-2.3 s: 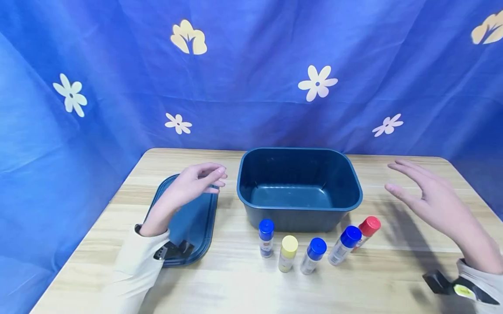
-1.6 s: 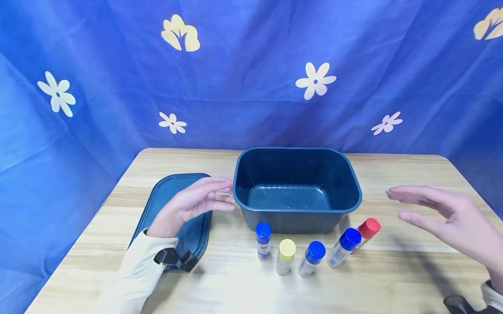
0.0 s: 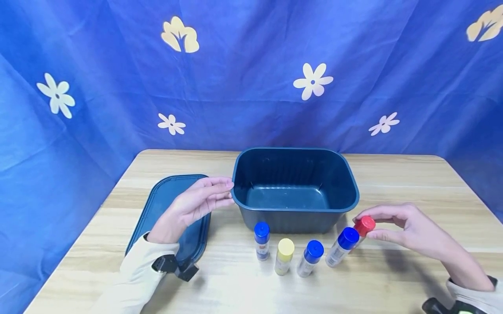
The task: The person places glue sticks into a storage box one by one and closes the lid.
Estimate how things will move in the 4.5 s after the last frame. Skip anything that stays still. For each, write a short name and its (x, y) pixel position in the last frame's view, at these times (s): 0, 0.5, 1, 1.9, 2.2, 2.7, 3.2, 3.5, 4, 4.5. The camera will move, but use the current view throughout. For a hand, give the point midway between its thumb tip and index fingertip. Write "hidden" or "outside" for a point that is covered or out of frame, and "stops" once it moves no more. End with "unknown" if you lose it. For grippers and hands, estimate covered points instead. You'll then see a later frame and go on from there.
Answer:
red-capped glue stick: (360, 232) (365, 221) (369, 204) (343, 172) (330, 176) (323, 185) (296, 206) (296, 206) (283, 206) hidden
right hand: (352, 227) (360, 216) (368, 189) (340, 158) (319, 167) (308, 177) (308, 186) (296, 195) (279, 206) unknown

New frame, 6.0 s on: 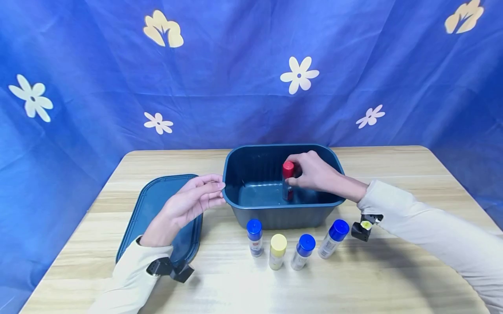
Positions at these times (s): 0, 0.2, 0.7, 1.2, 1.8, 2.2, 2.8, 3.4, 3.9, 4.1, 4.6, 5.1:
blue-capped glue stick: (333, 239) (333, 239) (333, 239) (333, 239) (333, 239) (334, 236) (339, 222) (342, 203) (337, 183) (336, 178) (324, 173) (314, 183)
right hand: (273, 177) (273, 175) (316, 166) (339, 221) (327, 226) (326, 228) (339, 211) (338, 182) (336, 159) (334, 152) (315, 159) (302, 172)

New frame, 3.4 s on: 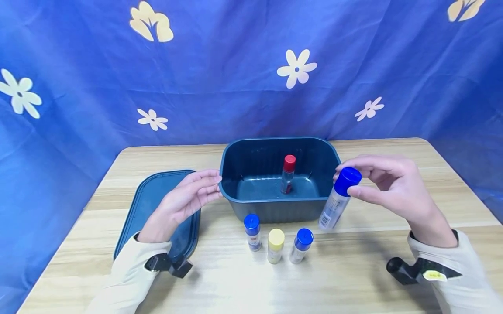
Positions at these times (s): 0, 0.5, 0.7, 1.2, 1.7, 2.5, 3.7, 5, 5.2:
blue-capped glue stick: (339, 199) (334, 179) (333, 174) (321, 168) (310, 178) (307, 185) stops
right hand: (334, 179) (332, 155) (330, 149) (311, 155) (299, 168) (294, 179) (310, 180) (288, 245) (287, 247)

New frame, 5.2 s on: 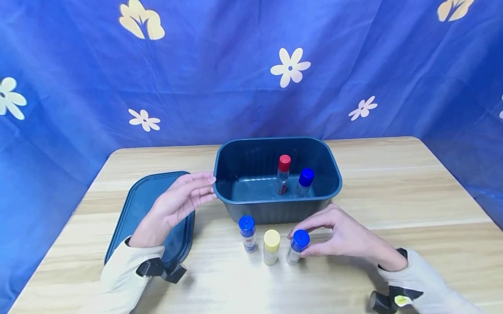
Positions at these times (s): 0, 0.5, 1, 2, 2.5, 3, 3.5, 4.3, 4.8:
blue-capped glue stick: (297, 247) (300, 239) (299, 238) (298, 210) (290, 188) (290, 179) (289, 168) (275, 180) (273, 185)
right hand: (283, 247) (287, 236) (286, 234) (284, 201) (278, 174) (277, 163) (281, 154) (264, 173) (260, 184)

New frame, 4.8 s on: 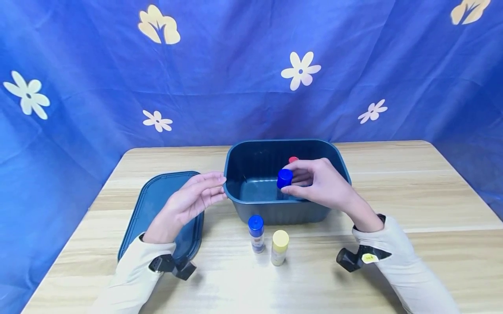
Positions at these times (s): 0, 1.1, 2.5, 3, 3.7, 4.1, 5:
yellow glue stick: (279, 248) (279, 248) (279, 246) (278, 246) (278, 245) (279, 244) (286, 231)
right hand: (269, 183) (272, 187) (266, 241) (264, 242) (264, 241) (264, 239) (274, 226)

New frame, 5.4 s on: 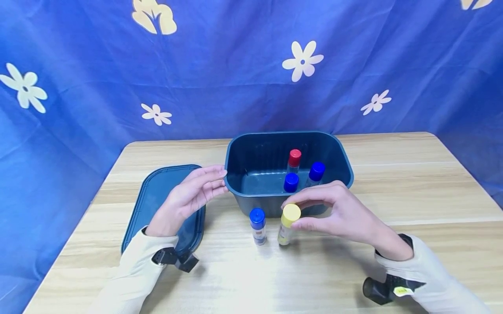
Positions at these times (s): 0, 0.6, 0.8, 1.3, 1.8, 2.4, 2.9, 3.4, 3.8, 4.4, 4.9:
yellow glue stick: (288, 224) (289, 219) (289, 217) (289, 212) (288, 209) (288, 201) (289, 192) (288, 186) (286, 176) (286, 162) (281, 161)
right hand: (275, 219) (278, 211) (277, 210) (277, 202) (277, 198) (277, 185) (279, 173) (277, 167) (279, 158) (280, 147) (273, 146)

